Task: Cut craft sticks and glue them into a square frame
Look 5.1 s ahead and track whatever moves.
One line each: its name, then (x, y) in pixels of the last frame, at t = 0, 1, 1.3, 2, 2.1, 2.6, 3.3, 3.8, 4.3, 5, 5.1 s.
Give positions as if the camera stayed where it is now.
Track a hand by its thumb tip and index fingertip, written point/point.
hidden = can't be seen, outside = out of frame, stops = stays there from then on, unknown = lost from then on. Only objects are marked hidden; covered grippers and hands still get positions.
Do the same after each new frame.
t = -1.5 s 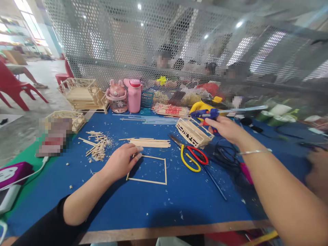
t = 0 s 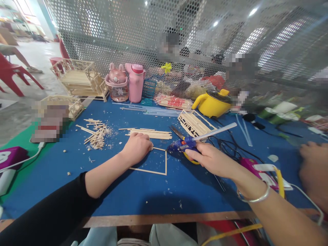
blue hot glue gun: (183, 145) (184, 145) (184, 146) (157, 136) (155, 136) (151, 135) (150, 136) (151, 136) (154, 133) (150, 156) (148, 157)
left hand: (151, 146)/(150, 150) (152, 146)/(150, 151) (152, 146)/(150, 151) (134, 152)/(131, 155) (134, 152)/(132, 155) (134, 151)/(132, 156) (134, 151)/(133, 154) (134, 151)/(133, 154) (134, 151)/(133, 154) (129, 153)/(128, 149) (129, 153)/(128, 150)
right hand: (186, 149)/(188, 157) (187, 150)/(187, 156) (187, 152)/(193, 161) (161, 140)/(157, 140) (158, 139)/(155, 139) (154, 139)/(155, 145) (153, 139)/(154, 145) (153, 139)/(152, 142) (156, 137)/(155, 141) (154, 164)/(156, 170) (151, 164)/(152, 169)

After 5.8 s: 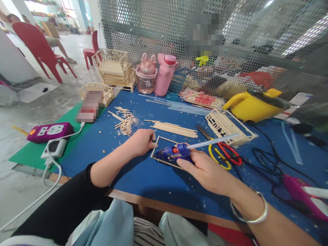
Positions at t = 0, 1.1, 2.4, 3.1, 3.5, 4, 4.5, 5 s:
blue hot glue gun: (173, 152) (229, 177) (219, 178) (228, 172) (240, 156) (233, 118) (241, 125) (241, 125)
left hand: (155, 145)/(153, 142) (157, 145)/(153, 143) (157, 145)/(154, 144) (158, 145)/(155, 144) (160, 144)/(156, 148) (161, 143)/(157, 148) (156, 144)/(158, 137) (158, 146)/(159, 136)
right hand: (178, 159)/(172, 156) (238, 187)/(234, 189) (228, 188)/(225, 189) (240, 180)/(234, 189) (251, 164)/(236, 168) (238, 121)/(236, 117) (202, 163)/(199, 156) (196, 155)/(194, 150)

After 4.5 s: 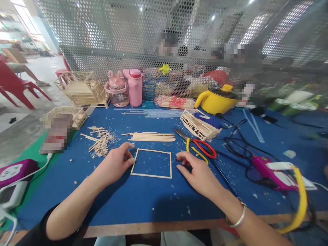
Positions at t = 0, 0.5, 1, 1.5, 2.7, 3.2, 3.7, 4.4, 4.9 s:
left hand: (133, 158)/(135, 150) (135, 159)/(136, 148) (130, 158)/(135, 147) (130, 159)/(135, 140) (160, 150)/(168, 134) (160, 149)/(167, 135) (160, 148)/(167, 137) (160, 149)/(167, 138) (145, 143)/(152, 128)
right hand: (179, 166)/(176, 159) (173, 158)/(170, 154) (174, 165)/(172, 168) (172, 165)/(171, 168) (174, 165)/(169, 168) (175, 165)/(168, 167) (172, 166)/(167, 168) stops

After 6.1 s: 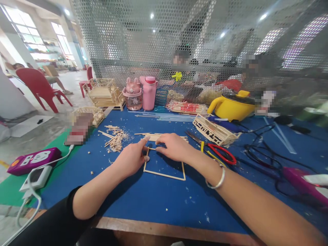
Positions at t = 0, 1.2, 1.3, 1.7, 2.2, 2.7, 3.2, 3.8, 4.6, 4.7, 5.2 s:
left hand: (146, 157)/(149, 136) (147, 158)/(153, 141) (147, 158)/(154, 141) (147, 161)/(154, 141) (144, 163)/(152, 140) (144, 165)/(153, 142) (141, 165)/(152, 143) (143, 165)/(152, 143) (145, 165)/(153, 142) (145, 166)/(152, 141) (180, 177)/(179, 178)
right hand: (158, 147)/(158, 146) (155, 147)/(157, 151) (155, 147)/(157, 151) (156, 146)/(157, 150) (152, 175)/(149, 177) (151, 175)/(149, 177) (193, 169)/(189, 167) (190, 174)/(188, 178) stops

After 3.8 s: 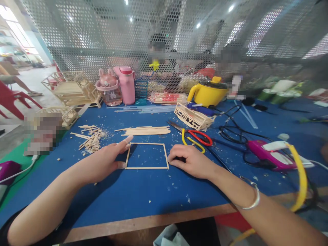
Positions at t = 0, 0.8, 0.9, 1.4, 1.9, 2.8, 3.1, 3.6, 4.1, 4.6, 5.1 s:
left hand: (124, 161)/(132, 136) (125, 160)/(132, 136) (125, 161)/(132, 135) (161, 166)/(161, 167) (162, 168)/(163, 171) (121, 164)/(121, 162) (125, 167)/(126, 170) (124, 166)/(123, 169) (133, 144)/(133, 149) (132, 143)/(131, 143) (125, 131)/(123, 136)
right hand: (171, 161)/(170, 165) (169, 160)/(168, 164) (169, 161)/(168, 164) (170, 161)/(169, 164) (170, 160)/(168, 164) (170, 160)/(169, 164) (170, 160)/(168, 164) (169, 162)/(169, 162) (164, 145)/(164, 147) (167, 135)/(165, 137) (175, 121)/(178, 134)

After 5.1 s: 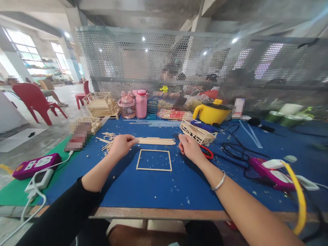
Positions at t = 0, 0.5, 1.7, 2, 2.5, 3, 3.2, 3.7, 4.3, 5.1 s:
left hand: (138, 139)/(136, 143) (138, 150)/(139, 141) (141, 139)/(139, 133) (155, 145)/(157, 143) (164, 151)/(166, 152) (164, 150)/(166, 152) (165, 150)/(166, 152) (163, 150)/(165, 152) (158, 148)/(161, 141) (160, 168)/(162, 148)
right hand: (179, 134)/(181, 145) (171, 154)/(171, 146) (176, 143)/(174, 137) (179, 136)/(181, 149) (172, 153)/(169, 154) (172, 153)/(170, 156) (172, 153)/(170, 156) (171, 155)/(170, 157) (170, 155)/(166, 152) (170, 155)/(166, 153)

